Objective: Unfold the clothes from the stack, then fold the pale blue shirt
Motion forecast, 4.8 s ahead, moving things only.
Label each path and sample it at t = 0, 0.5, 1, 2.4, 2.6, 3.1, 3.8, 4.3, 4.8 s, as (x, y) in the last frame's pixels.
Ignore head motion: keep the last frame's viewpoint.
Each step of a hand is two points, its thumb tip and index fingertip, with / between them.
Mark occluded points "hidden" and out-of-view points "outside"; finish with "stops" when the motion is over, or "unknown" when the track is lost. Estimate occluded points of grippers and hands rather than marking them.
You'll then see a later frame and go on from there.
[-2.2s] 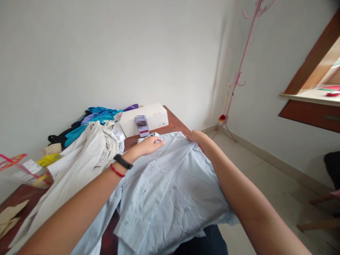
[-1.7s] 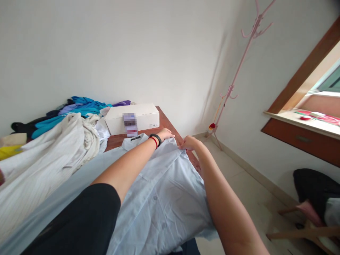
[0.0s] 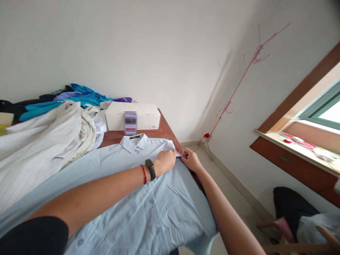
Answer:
pale blue shirt: (149, 195) (150, 197) (153, 192) stops
left hand: (176, 162)/(174, 157) (180, 171)/(179, 162) (177, 137)/(171, 140) (174, 139)/(174, 138) (174, 138)/(173, 139) (173, 138)/(172, 139) (173, 137)/(171, 138) (180, 162)/(179, 153) (180, 150)/(177, 143)

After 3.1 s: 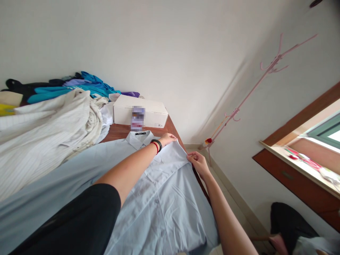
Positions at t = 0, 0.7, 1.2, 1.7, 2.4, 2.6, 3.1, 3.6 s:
pale blue shirt: (155, 193) (156, 192) (154, 194) (155, 193) (156, 193) (156, 194) (155, 194) (150, 199)
left hand: (178, 139)/(177, 140) (178, 138)/(176, 138) (184, 165)/(183, 155) (185, 152)/(182, 145) (182, 149)/(179, 141) (180, 144)/(177, 134) (184, 153)/(183, 145) (149, 211)/(157, 187)
right hand: (187, 156)/(188, 156) (187, 156)/(188, 155) (188, 157)/(188, 156) (188, 158)/(188, 157) (189, 155)/(188, 152) (179, 158)/(179, 149) stops

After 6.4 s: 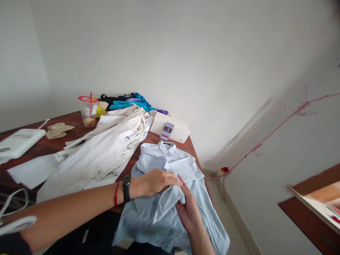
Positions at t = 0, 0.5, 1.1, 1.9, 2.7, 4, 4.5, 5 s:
pale blue shirt: (169, 197) (171, 197) (171, 195) (172, 196) (170, 188) (168, 190) (168, 194) (167, 188)
left hand: (173, 187)/(184, 187) (176, 180)/(189, 179) (184, 174)/(176, 177) (188, 176)/(181, 179) (182, 177)/(173, 177) (175, 168)/(162, 160) (158, 168)/(162, 163) (149, 150)/(148, 149)
right hand: (179, 183)/(179, 175) (182, 187)/(179, 181) (198, 193)/(200, 188) (175, 195)/(181, 195) (172, 184)/(179, 184) (199, 198)/(198, 195) (228, 204)/(229, 203) (231, 191)/(234, 188)

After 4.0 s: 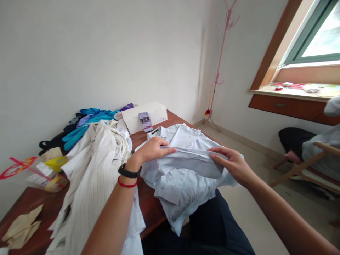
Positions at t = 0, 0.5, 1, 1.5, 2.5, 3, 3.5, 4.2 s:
pale blue shirt: (186, 172) (187, 172) (185, 169) (182, 169) (180, 169) (179, 169) (182, 167) (181, 167)
left hand: (177, 150)/(161, 154) (164, 161)/(164, 153) (144, 155)/(141, 154) (137, 150)/(135, 156) (139, 152)/(141, 149) (137, 153)/(139, 149) (139, 149)/(141, 149) (140, 151)/(141, 149)
right hand: (211, 154)/(208, 152) (232, 140)/(231, 138) (227, 128)/(226, 123) (207, 135)/(209, 135) (201, 137)/(203, 136) (201, 138)/(202, 137) (204, 138)/(205, 137) (174, 155)/(171, 153)

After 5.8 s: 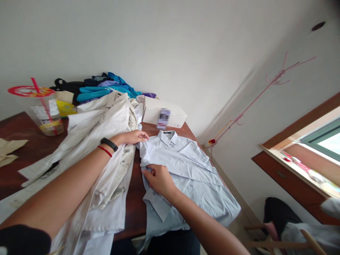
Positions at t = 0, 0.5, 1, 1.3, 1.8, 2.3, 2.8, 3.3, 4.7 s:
left hand: (148, 141)/(149, 141) (148, 145)/(146, 143) (168, 155)/(169, 145) (167, 172)/(168, 157) (155, 169)/(153, 152) (158, 152)/(157, 141) (155, 150)/(155, 138) (162, 182)/(169, 158) (155, 186)/(168, 159)
right hand: (144, 170)/(142, 173) (140, 179)/(137, 178) (179, 156)/(177, 152) (188, 157)/(189, 152) unknown

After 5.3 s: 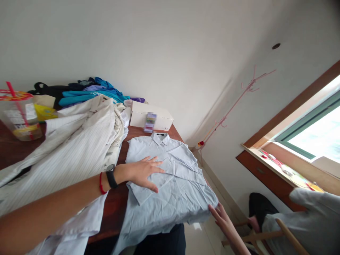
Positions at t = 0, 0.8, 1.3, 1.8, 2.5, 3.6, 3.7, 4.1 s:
left hand: (157, 195)/(165, 172) (150, 212)/(164, 187) (146, 215)/(163, 187) (165, 192)/(167, 182) unknown
right hand: (210, 205)/(211, 200) (210, 216)/(208, 217) (215, 225)/(210, 224) (223, 205)/(218, 215) (187, 151)/(189, 153) (184, 147)/(185, 147) (183, 147)/(185, 147) (173, 151)/(175, 149)

